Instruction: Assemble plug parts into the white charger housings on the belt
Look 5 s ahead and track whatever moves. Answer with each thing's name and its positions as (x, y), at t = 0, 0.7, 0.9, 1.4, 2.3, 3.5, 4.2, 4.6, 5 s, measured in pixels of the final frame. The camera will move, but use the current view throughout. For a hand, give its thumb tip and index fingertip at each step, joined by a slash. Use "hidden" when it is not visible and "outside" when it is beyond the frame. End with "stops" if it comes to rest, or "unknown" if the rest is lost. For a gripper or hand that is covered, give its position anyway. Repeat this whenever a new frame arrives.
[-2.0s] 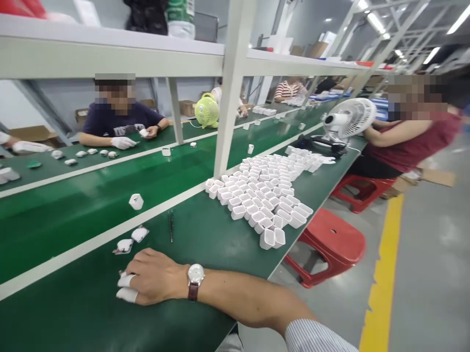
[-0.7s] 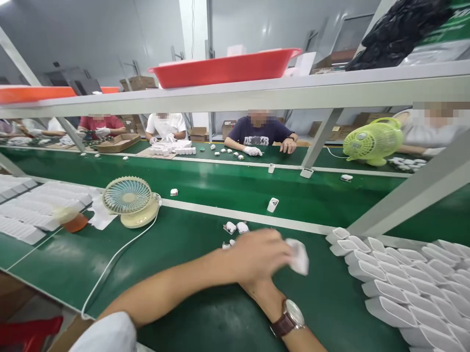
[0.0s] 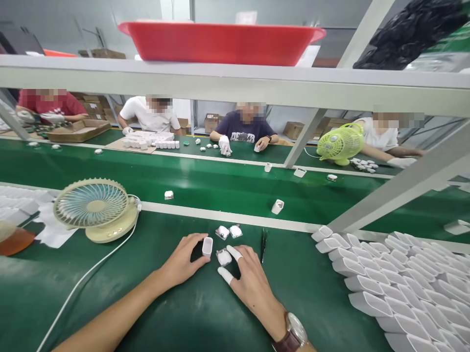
white charger housing: (207, 246) (210, 255) (211, 256) (212, 258) (216, 259) (217, 265) (215, 261) (216, 261) (215, 265)
left hand: (206, 254)/(208, 233) (206, 259)/(212, 241) (207, 259)/(213, 241) (208, 261)/(214, 243) (209, 267)/(215, 263) (219, 283)/(219, 254) (217, 270)/(217, 255) stops
right hand: (226, 262)/(224, 247) (229, 267)/(224, 243) (230, 270)/(225, 244) (232, 268)/(225, 240) (226, 267)/(218, 256) (223, 266)/(218, 249) (218, 270)/(221, 259) (218, 269)/(219, 261) (214, 276)/(218, 264)

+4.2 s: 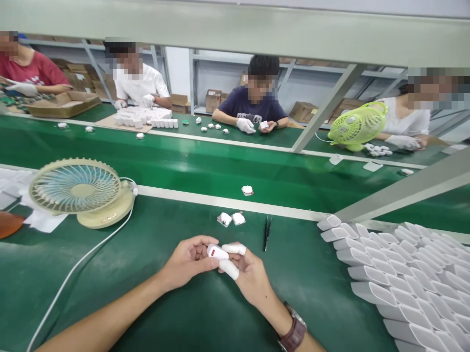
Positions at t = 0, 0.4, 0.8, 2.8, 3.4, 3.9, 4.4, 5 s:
white charger housing: (217, 253) (223, 259) (228, 270) (307, 206) stops
white charger housing: hidden hidden hidden outside outside outside (396, 297) (211, 243)
white-padded circuit board module: (248, 191) (248, 191) (248, 191) (318, 198) (259, 241) (245, 255) stops
left hand: (220, 262)/(219, 245) (219, 259)/(218, 242) (217, 260)/(219, 244) (304, 200)/(306, 194) (250, 234)/(254, 222) outside outside/(439, 347) (214, 251)/(215, 244)
right hand: (220, 262)/(223, 249) (220, 261)/(221, 251) (217, 268)/(220, 255) (208, 269)/(209, 265) (211, 275)/(210, 269) unknown

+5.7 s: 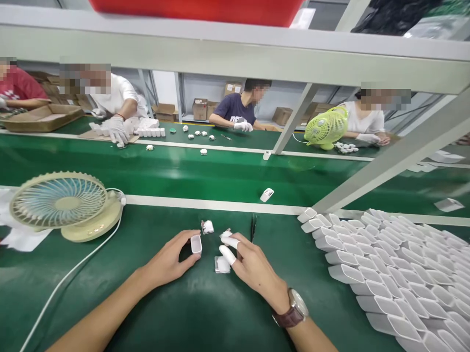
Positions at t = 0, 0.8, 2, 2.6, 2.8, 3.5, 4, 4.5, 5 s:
white charger housing: (196, 244) (198, 248) (204, 255) (208, 256) stops
white-padded circuit board module: (222, 264) (217, 252) (210, 256) (207, 255) (208, 256) (207, 258) (206, 260) (203, 260) hidden
left hand: (197, 253)/(201, 231) (198, 254)/(201, 232) (202, 263)/(207, 237) (201, 264)/(206, 257) (201, 264)/(205, 262) (201, 263)/(204, 263) (204, 268)/(207, 260) (204, 266)/(206, 256) (209, 277)/(207, 243)
right hand: (224, 249)/(217, 238) (220, 261)/(214, 239) (216, 267)/(208, 239) (214, 262)/(205, 251) (214, 263)/(205, 255) (214, 263)/(206, 257) (212, 268)/(206, 259) (210, 269)/(203, 260) (213, 258)/(205, 247)

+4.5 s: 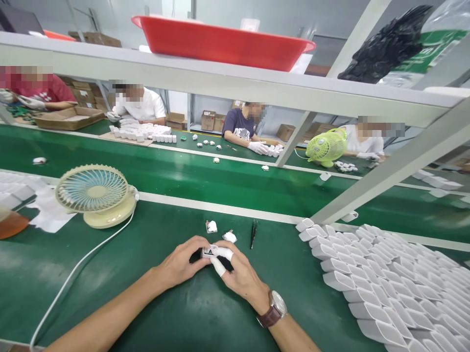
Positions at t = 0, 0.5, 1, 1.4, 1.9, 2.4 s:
left hand: (209, 258)/(211, 249) (213, 267)/(213, 238) (214, 258)/(211, 241) (214, 256)/(213, 245) (212, 255)/(213, 234) (209, 256)/(212, 249)
right hand: (215, 260)/(209, 250) (218, 251)/(211, 241) (219, 247)/(207, 241) (219, 245)/(206, 258) (214, 255)/(212, 235) (252, 230)/(254, 222)

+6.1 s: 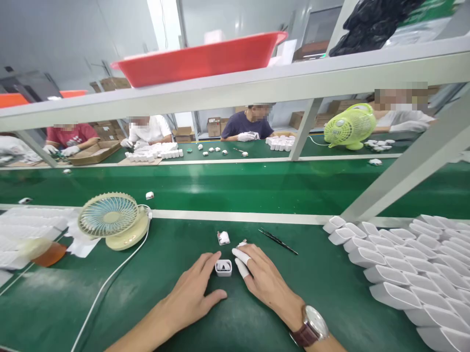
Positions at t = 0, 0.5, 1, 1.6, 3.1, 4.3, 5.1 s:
white charger housing: (223, 268) (216, 201) (255, 196) stops
white charger housing: hidden hidden hidden hidden (291, 207) (219, 263) (217, 258)
white-padded circuit board module: (242, 244) (243, 243) (243, 243) (241, 245) (245, 245) (247, 252) (230, 256)
green circuit board module with white pad: (150, 195) (150, 195) (162, 196) (203, 206) hidden (240, 237) (240, 237)
left hand: (218, 288)/(223, 258) (208, 203)/(206, 200) (187, 192)/(180, 184) (203, 204)/(199, 199) (289, 210)/(285, 208) (221, 273)/(224, 250) (216, 266)/(220, 245)
right hand: (244, 259)/(229, 248) (245, 255)/(241, 252) (254, 250)/(244, 241) (248, 251)/(241, 244) (254, 257)/(247, 241) (249, 257)/(243, 241) (239, 263)/(228, 247)

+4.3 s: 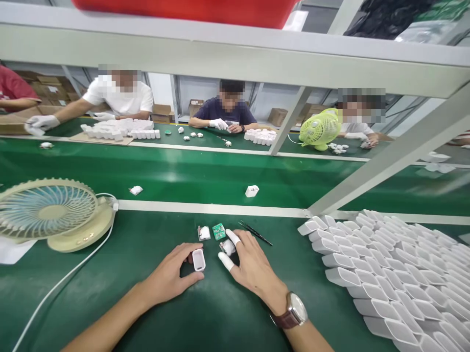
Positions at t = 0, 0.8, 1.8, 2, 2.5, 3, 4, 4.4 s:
white-padded circuit board module: (228, 246) (211, 254) (203, 259) (203, 262) (200, 265) (202, 264) hidden hidden
left hand: (199, 270)/(204, 245) (195, 262)/(201, 241) (196, 266)/(200, 242) (198, 270)/(203, 246) (201, 276)/(201, 261) (198, 272)/(203, 268) (204, 267)/(203, 243) (196, 262)/(200, 245)
right hand: (229, 251)/(225, 236) (220, 261)/(210, 246) (213, 268)/(204, 251) (210, 272)/(202, 250) (210, 271)/(201, 260) (211, 273)/(199, 263) (205, 271)/(200, 252) (199, 281)/(199, 249)

